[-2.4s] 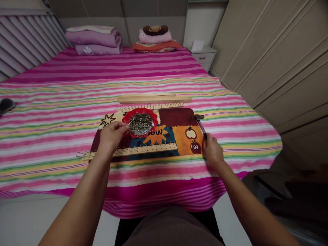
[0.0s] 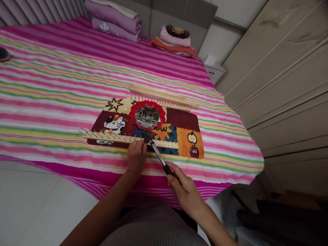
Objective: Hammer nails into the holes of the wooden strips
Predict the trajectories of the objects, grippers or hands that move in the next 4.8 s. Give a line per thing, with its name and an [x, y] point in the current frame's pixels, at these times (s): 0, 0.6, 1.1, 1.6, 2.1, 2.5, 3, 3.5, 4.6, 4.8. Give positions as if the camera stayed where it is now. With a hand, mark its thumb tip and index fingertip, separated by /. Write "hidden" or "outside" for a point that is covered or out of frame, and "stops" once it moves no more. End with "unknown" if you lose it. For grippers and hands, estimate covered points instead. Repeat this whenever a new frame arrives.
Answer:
claw hammer with black grip: [158, 154] [170, 148] [203, 134] stops
small metal nail: hidden hidden hidden hidden hidden [140, 113] [137, 128] [145, 139] [148, 141] [149, 140]
left hand: [145, 143]/[146, 145] [145, 143]/[146, 144] [145, 143]/[146, 143] [138, 118]/[139, 119] [138, 120]/[138, 122] [141, 117]/[139, 115] [138, 128]/[140, 124] [145, 139]/[142, 136] [149, 141]/[147, 141] [149, 140]/[147, 141]
right hand: [169, 175]/[163, 162] [180, 171]/[175, 155] [204, 145]/[205, 139] stops

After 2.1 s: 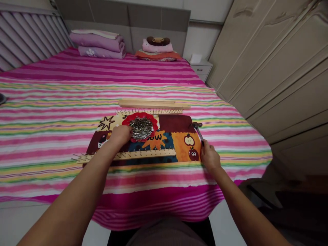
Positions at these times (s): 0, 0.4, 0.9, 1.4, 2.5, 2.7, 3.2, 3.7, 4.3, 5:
claw hammer with black grip: [199, 135] [200, 135] [200, 135] [200, 134] [200, 135] [201, 135] [201, 135] [201, 136] [161, 165] [172, 155]
small metal nail: hidden [129, 129] [126, 146] [136, 155] [143, 154] [144, 153] [144, 153] hidden hidden hidden
left hand: [131, 135]/[131, 136] [130, 132]/[128, 130] [126, 145]/[129, 140] [134, 156]/[133, 152] [144, 154]/[142, 154] [144, 153]/[143, 154] [144, 154]/[145, 153] [146, 154]/[147, 153] [146, 155]/[149, 156] [146, 155]/[149, 156]
right hand: [203, 146]/[203, 140] [202, 146]/[203, 141] [202, 146]/[203, 141] [203, 146]/[204, 141] [203, 147]/[204, 141] [203, 147]/[204, 141] [203, 147]/[204, 141] [204, 149]/[204, 142] [175, 188]/[167, 174] [186, 183]/[180, 166]

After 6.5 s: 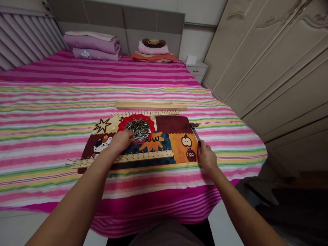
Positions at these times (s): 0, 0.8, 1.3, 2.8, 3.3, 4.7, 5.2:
claw hammer with black grip: [196, 135] [196, 135] [197, 135] [197, 135] [197, 134] [161, 171] [198, 133]
small metal nail: hidden [130, 130] [143, 148] [147, 154] [147, 154] hidden hidden
left hand: [133, 139]/[134, 141] [134, 132]/[130, 130] [143, 150]/[140, 148] [146, 156]/[146, 156] [148, 156]/[147, 157] [148, 157]/[150, 161] [148, 157]/[150, 159]
right hand: [199, 146]/[200, 141] [199, 146]/[200, 141] [200, 146]/[200, 141] [200, 147]/[201, 141] [201, 147]/[201, 141] [177, 195]/[168, 180] [201, 147]/[201, 140]

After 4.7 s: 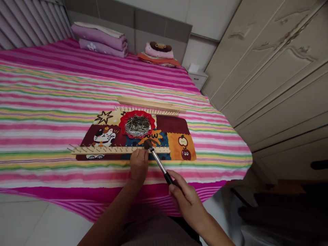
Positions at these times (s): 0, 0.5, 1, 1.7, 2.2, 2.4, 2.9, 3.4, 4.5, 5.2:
claw hammer with black grip: [159, 163] [194, 134] [193, 138] stops
small metal nail: hidden hidden hidden hidden [130, 126] [133, 130] [148, 149] [151, 154] [150, 148] [152, 149]
left hand: [147, 151]/[148, 155] [147, 151]/[148, 153] [137, 149]/[138, 149] [129, 131]/[129, 133] [134, 127]/[129, 127] [136, 132]/[133, 130] [145, 153]/[145, 148] [151, 151]/[146, 149] [151, 148]/[147, 148] [152, 150]/[151, 151]
right hand: [172, 184]/[165, 171] [196, 147]/[196, 141] [194, 148]/[194, 143] [195, 149]/[194, 143] [194, 149]/[195, 143] [194, 149]/[195, 143] [194, 149]/[195, 143] [195, 149]/[195, 143] [194, 150]/[195, 143] [197, 152]/[196, 145]

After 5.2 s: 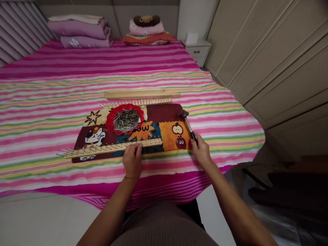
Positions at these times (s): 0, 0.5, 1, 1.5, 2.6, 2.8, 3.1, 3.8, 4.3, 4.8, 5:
claw hammer with black grip: [189, 126] [156, 155] [153, 153] [182, 120] [189, 122] [189, 122] [189, 123] [190, 123] [190, 123] [190, 122] [190, 126]
small metal nail: hidden hidden hidden hidden hidden [121, 120] [120, 123] [140, 146] [143, 142] stops
left hand: [140, 145]/[140, 146] [141, 145]/[143, 146] [141, 145]/[143, 149] [141, 146]/[142, 147] [126, 127]/[125, 128] [124, 124]/[122, 121] [121, 124]/[121, 121] [141, 145]/[136, 145] [144, 143]/[142, 144] [145, 142]/[144, 144] [145, 143]/[145, 144]
right hand: [192, 140]/[191, 132] [169, 175]/[163, 162] [163, 178]/[157, 163] [188, 137]/[189, 129] [192, 134]/[193, 129] [192, 134]/[193, 129] [192, 135]/[193, 128] [192, 135]/[193, 128] [193, 136]/[193, 129] [194, 136]/[193, 129] [196, 145]/[193, 136]

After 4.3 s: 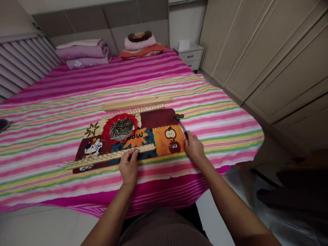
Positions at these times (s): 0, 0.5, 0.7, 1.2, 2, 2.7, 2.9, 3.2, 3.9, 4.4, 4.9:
claw hammer with black grip: [182, 126] [183, 126] [179, 130] [150, 158] [170, 127] [185, 124] stops
left hand: [137, 150]/[136, 151] [138, 149]/[138, 151] [138, 150]/[139, 151] [139, 151]/[141, 152] [139, 151]/[141, 152] [139, 156]/[140, 151] [137, 159]/[138, 155] [137, 161]/[140, 158] [135, 151]/[139, 143] [129, 155]/[134, 148] [116, 138]/[119, 135]
right hand: [186, 139]/[186, 132] [187, 139]/[187, 132] [185, 148]/[184, 140] [163, 176]/[157, 166] [178, 149]/[177, 138] [188, 134]/[189, 130] stops

